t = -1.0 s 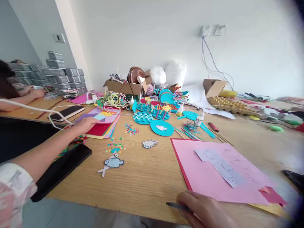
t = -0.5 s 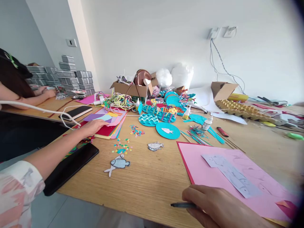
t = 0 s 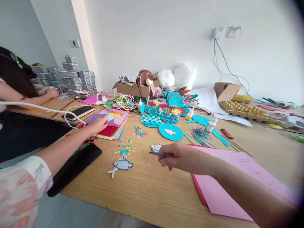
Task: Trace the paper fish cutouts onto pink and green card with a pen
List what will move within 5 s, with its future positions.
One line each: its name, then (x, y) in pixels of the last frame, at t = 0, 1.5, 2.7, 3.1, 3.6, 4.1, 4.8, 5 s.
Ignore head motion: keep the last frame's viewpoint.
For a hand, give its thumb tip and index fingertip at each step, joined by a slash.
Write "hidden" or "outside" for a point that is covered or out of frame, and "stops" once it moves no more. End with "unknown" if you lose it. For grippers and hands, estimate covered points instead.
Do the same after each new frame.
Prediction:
dark pen: (161, 155) (159, 178) (158, 225) (158, 225) (158, 218) (157, 214) (158, 216) (158, 218)
left hand: (110, 125)/(110, 122) (109, 135)/(110, 131) (108, 131)/(111, 130) (107, 135)/(110, 132) (107, 129)/(112, 125) (104, 131)/(111, 131) (109, 135)/(110, 132) (108, 134)/(109, 134)
right hand: (162, 162)/(163, 166) (161, 189)/(161, 196) outside outside (171, 227)/outside (168, 225)/outside (172, 225)/outside (172, 226)/outside

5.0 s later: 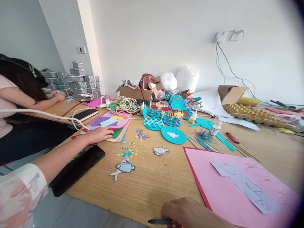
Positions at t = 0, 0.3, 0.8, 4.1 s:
dark pen: (161, 221) (166, 216) (164, 212) (159, 144)
left hand: (112, 136)/(113, 136) (112, 135)/(106, 140) (112, 136)/(113, 133) (111, 132)/(117, 129)
right hand: outside (179, 226)/outside (177, 221)/(169, 225) (150, 151)/(148, 147)

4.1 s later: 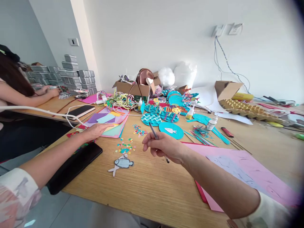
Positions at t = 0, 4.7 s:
dark pen: (157, 139) (129, 127)
left hand: (108, 128)/(114, 126) (111, 133)/(115, 133)
right hand: (148, 147)/(145, 143) (120, 130)/(120, 132)

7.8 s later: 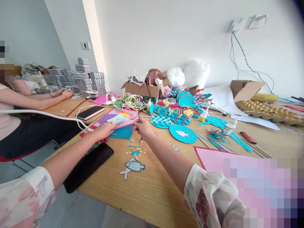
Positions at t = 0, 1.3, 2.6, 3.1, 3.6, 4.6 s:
dark pen: (140, 120) (137, 118) (184, 90) hidden outside (283, 221)
blank pink card sheet: (125, 124) (127, 124) (147, 109) (231, 140) (213, 186) (204, 188)
stack of coloured card sheets: (114, 121) (115, 121) (112, 123) (118, 123) (120, 125) (120, 125)
left hand: (114, 129)/(119, 127) (116, 127)/(119, 126) (114, 131)/(120, 129) (135, 140)/(132, 142) (189, 154)/(192, 160) (185, 173)/(179, 155)
right hand: (134, 123)/(135, 123) (134, 125)/(133, 122) (170, 98)/(172, 99) outside outside (253, 215)/(237, 201)

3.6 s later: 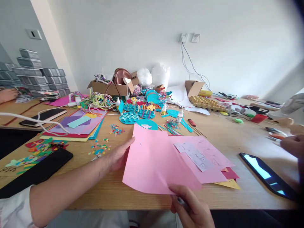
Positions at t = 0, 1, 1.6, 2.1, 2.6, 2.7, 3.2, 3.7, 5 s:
dark pen: (183, 203) (192, 171) (184, 176) (183, 176) (182, 176) (181, 176) (180, 176) (180, 175) (189, 174)
blank pink card sheet: (156, 161) (152, 165) (153, 169) (153, 169) (151, 169) (151, 169) (151, 169) (151, 168) (164, 164)
left hand: (139, 140)/(146, 146) (135, 157)/(137, 144) (140, 154)/(143, 153) (141, 152)/(142, 153) unknown
right hand: (173, 197)/(169, 190) (177, 173)/(174, 168) (175, 179)/(170, 169) (175, 179)/(170, 169) (176, 179)/(169, 170) (176, 178)/(169, 170) (175, 179)/(168, 171) (173, 178)/(168, 170) (189, 180)/(179, 164)

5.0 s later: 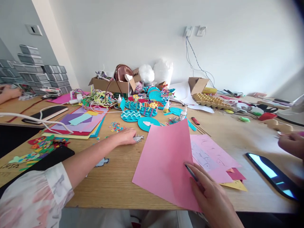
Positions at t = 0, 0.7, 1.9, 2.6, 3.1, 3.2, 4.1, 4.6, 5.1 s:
dark pen: (192, 174) (186, 168) (183, 163) (183, 162) (185, 163) (185, 163) (180, 164) (179, 156) (153, 165)
blank pink card sheet: (166, 163) (160, 161) (157, 162) (155, 160) (156, 161) (156, 160) (154, 161) (154, 158) (154, 158)
slim striped paper fish cutout: (138, 138) (136, 136) (133, 136) (126, 135) (125, 136) (124, 135) (126, 133) (141, 149) (145, 170)
small paper fish cutout: hidden hidden (134, 142) (124, 143) stops
left hand: (137, 140)/(136, 136) (133, 141)/(135, 137) (135, 142)/(135, 137) (124, 141)/(127, 138) (122, 139)/(124, 140) (123, 139)/(124, 140) (127, 135)/(124, 137) (137, 150)/(136, 147) (142, 170)/(139, 167)
right hand: (193, 180)/(182, 164) (188, 172)/(175, 160) (182, 170)/(175, 165) (181, 169)/(174, 162) (182, 168)/(174, 160) (182, 168)/(175, 160) (180, 170)/(173, 164) (172, 159)/(168, 153) (153, 172)/(148, 168)

